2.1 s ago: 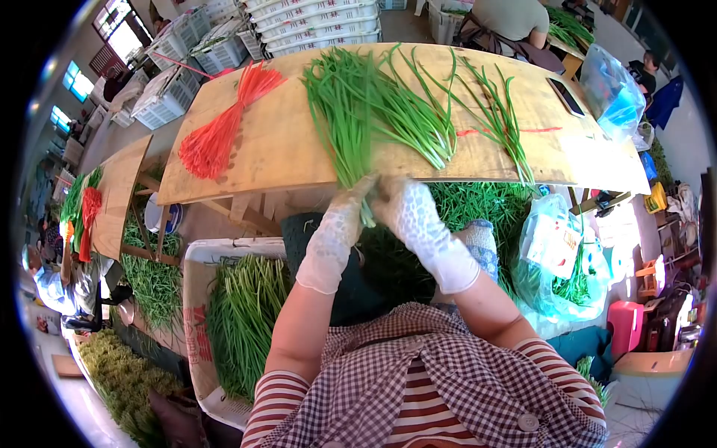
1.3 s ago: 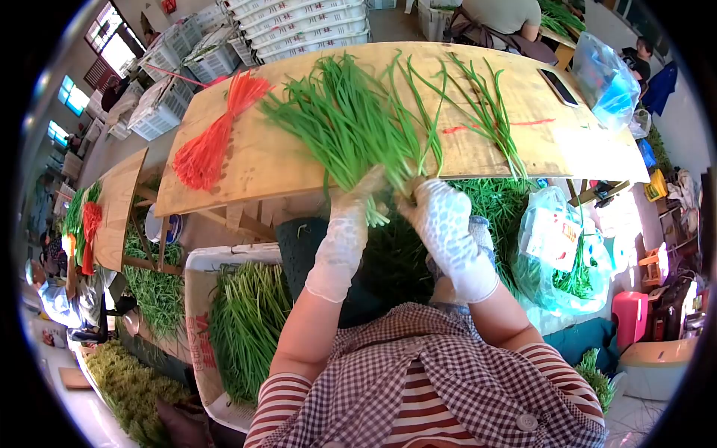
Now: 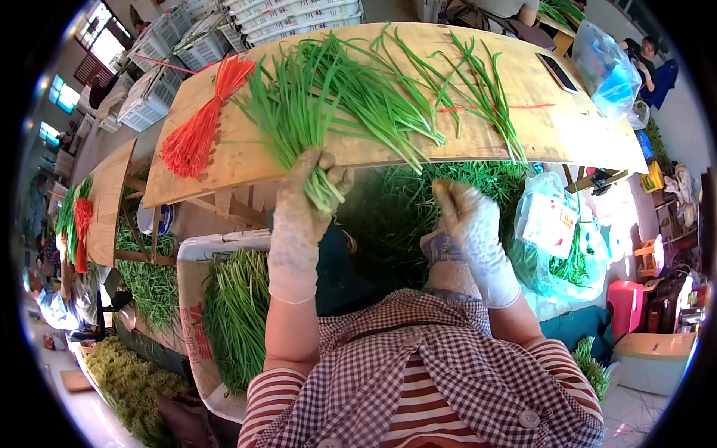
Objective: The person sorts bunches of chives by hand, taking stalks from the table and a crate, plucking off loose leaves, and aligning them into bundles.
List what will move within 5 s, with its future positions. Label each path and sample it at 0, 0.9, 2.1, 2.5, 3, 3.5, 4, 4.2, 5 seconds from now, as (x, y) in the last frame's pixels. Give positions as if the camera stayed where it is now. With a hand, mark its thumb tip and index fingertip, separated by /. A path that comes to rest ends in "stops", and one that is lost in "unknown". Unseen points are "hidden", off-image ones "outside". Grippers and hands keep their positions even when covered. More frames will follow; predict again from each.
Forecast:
bunch of green chives: (291, 121) (329, 123) (324, 125) (323, 124) (322, 123) (322, 121) (327, 125) (319, 125) (313, 129)
left hand: (310, 152)/(320, 148) (372, 171)/(369, 161) (368, 176)/(360, 167) (367, 172)/(357, 162) (367, 175)/(359, 165) (365, 174)/(358, 165) (369, 172)/(363, 167) (357, 174)/(361, 169) (358, 173)/(363, 169)
right hand: (435, 192)/(445, 187) (410, 182)/(413, 178) (390, 184)/(399, 177) (377, 194)/(382, 192) (377, 182)/(377, 183) (382, 187)/(383, 186) (396, 207)/(392, 210) (385, 196)/(387, 191) (379, 187)/(381, 191)

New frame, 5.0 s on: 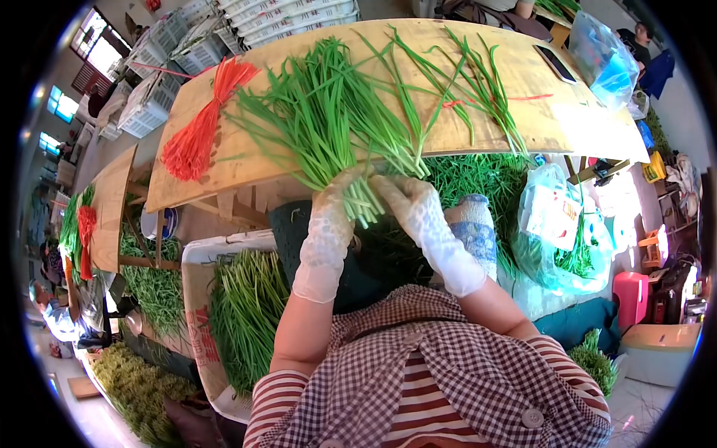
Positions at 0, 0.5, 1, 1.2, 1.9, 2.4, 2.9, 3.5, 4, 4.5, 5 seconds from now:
bunch of green chives: (311, 128) (301, 121) (304, 122) (305, 122) (312, 132) (327, 123) (319, 128) (335, 127) (282, 100) (337, 129) (359, 21)
small bunch of green chives: (381, 123) (379, 153) (387, 159) (387, 159) (367, 156) hidden hidden hidden hidden hidden hidden
left hand: (358, 169)/(363, 166) (345, 160)/(348, 158) (352, 154)/(355, 153) (351, 153)/(355, 152) (356, 185)/(354, 177) (364, 172)/(371, 167) (368, 183)/(365, 173) (378, 179)/(373, 170) (332, 140)/(330, 133) (390, 185)/(392, 174) (378, 98)/(358, 84)
right hand: (380, 183)/(382, 187) (424, 252)/(423, 245) (464, 315)/(459, 310) (508, 299)/(511, 291) (398, 212)/(396, 187) (387, 197)/(384, 178) (415, 163)/(414, 167) (391, 199)/(395, 195) (476, 159)/(489, 164) (400, 209)/(399, 197) (319, 79)/(360, 24)

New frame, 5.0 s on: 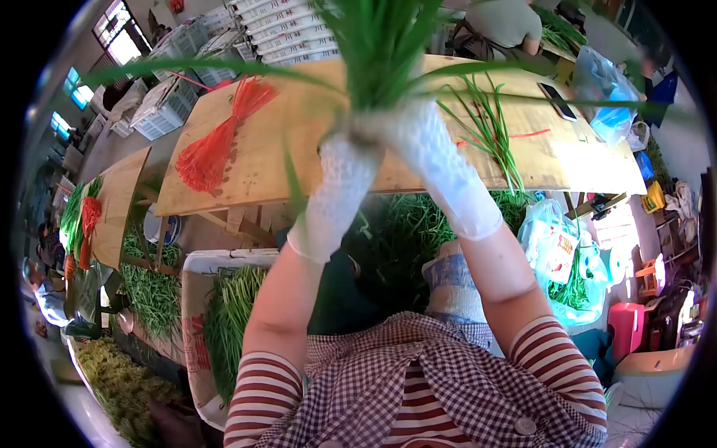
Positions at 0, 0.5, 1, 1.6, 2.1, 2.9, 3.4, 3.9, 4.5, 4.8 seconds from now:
bunch of green chives: (379, 62) (353, 50) (319, 103) (352, 123) (466, 321) (487, 111) (481, 112) (470, 114) (464, 111) (464, 111)
left hand: (390, 134)/(372, 120) (396, 76)/(386, 63) (326, 74)/(330, 62) (374, 122)/(372, 120) (225, 190)/(226, 175) (417, 300)/(412, 264) (412, 294)/(407, 267) (465, 180)/(458, 165) (257, 322)/(220, 318) (252, 321)/(235, 316)
right hand: (342, 117)/(380, 67) (353, 101)/(368, 64) (420, 102)/(413, 82) (361, 233)/(367, 213) (535, 327)/(528, 311) (513, 163)/(516, 164) (499, 168)/(524, 134) (500, 154)/(518, 130) (289, 280)/(282, 243) (248, 310)/(263, 309)

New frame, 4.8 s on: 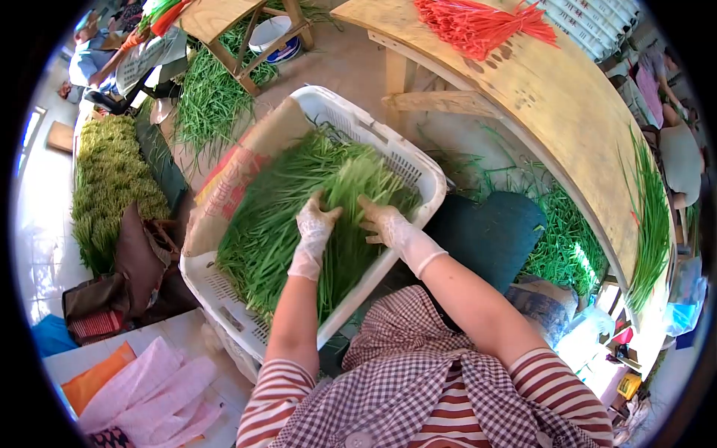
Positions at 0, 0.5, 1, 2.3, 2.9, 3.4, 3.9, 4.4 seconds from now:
thick bunch of green chives: (350, 213) (352, 214) (368, 224) (364, 230) (437, 182) (366, 272) (508, 271) (621, 195)
left hand: (339, 211)/(319, 191) (381, 248)/(383, 225) (369, 201)/(357, 192) (363, 201)/(361, 185) (367, 271)/(377, 246) (298, 268)/(295, 253) (362, 301)/(363, 285) (458, 279)/(457, 262)
right hand: (356, 201)/(363, 208) (369, 192)/(378, 195) (369, 190)/(381, 184) (361, 200)/(365, 183) (524, 138)/(504, 114) (409, 309)/(418, 295) (670, 343)/(692, 294) (631, 266)/(642, 271)

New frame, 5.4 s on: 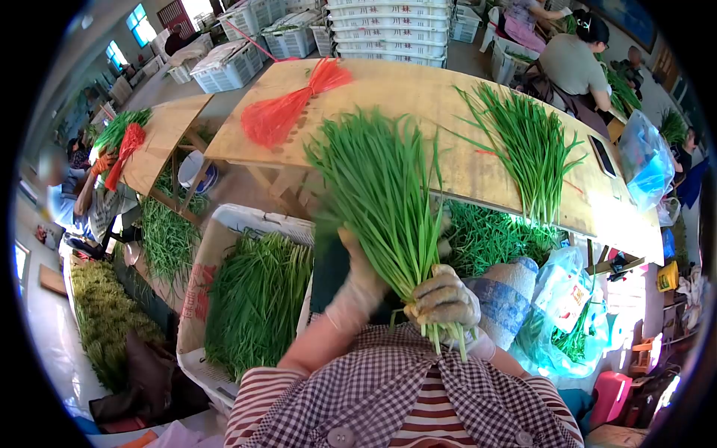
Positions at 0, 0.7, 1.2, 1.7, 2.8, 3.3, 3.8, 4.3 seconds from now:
thick bunch of green chives: (390, 213) (409, 46) (404, 27) (388, 119) (382, 249) (356, 235) (379, 255) (381, 255)
left hand: (340, 225)/(409, 200) (433, 61)/(423, 26) (412, 24)/outside (398, 55)/(403, 51) (296, 180)/(314, 181) (278, 188)/(290, 195) (318, 189)/(327, 204) (322, 194)/(336, 188)
right hand: (412, 327)/(424, 316) (384, 102)/(407, 53) (389, 45)/(402, 29) (409, 131)/(412, 115) (457, 286)/(450, 262) (513, 261)/(511, 253) (446, 279)/(433, 275) (459, 261)/(456, 242)

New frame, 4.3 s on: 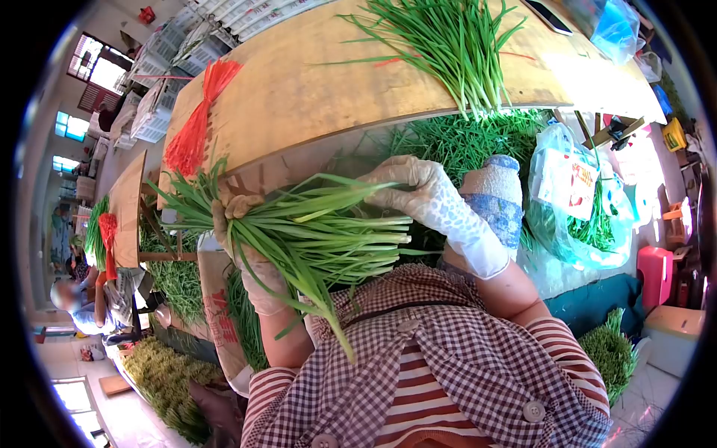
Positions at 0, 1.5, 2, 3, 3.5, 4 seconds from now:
thick bunch of green chives: (300, 230) (279, 245) (276, 239) (282, 223) (266, 205) (256, 198)
left hand: (214, 205)/(222, 193) (190, 240)/(201, 240) (197, 219)/(207, 228) (203, 214)/(210, 213) (187, 217)/(194, 207) (171, 212)/(178, 199)
right hand: (374, 205)/(362, 184) (380, 219)/(379, 219) (366, 229)/(362, 213) (408, 174)/(402, 169) (402, 180)/(409, 176) (337, 232)/(338, 222)

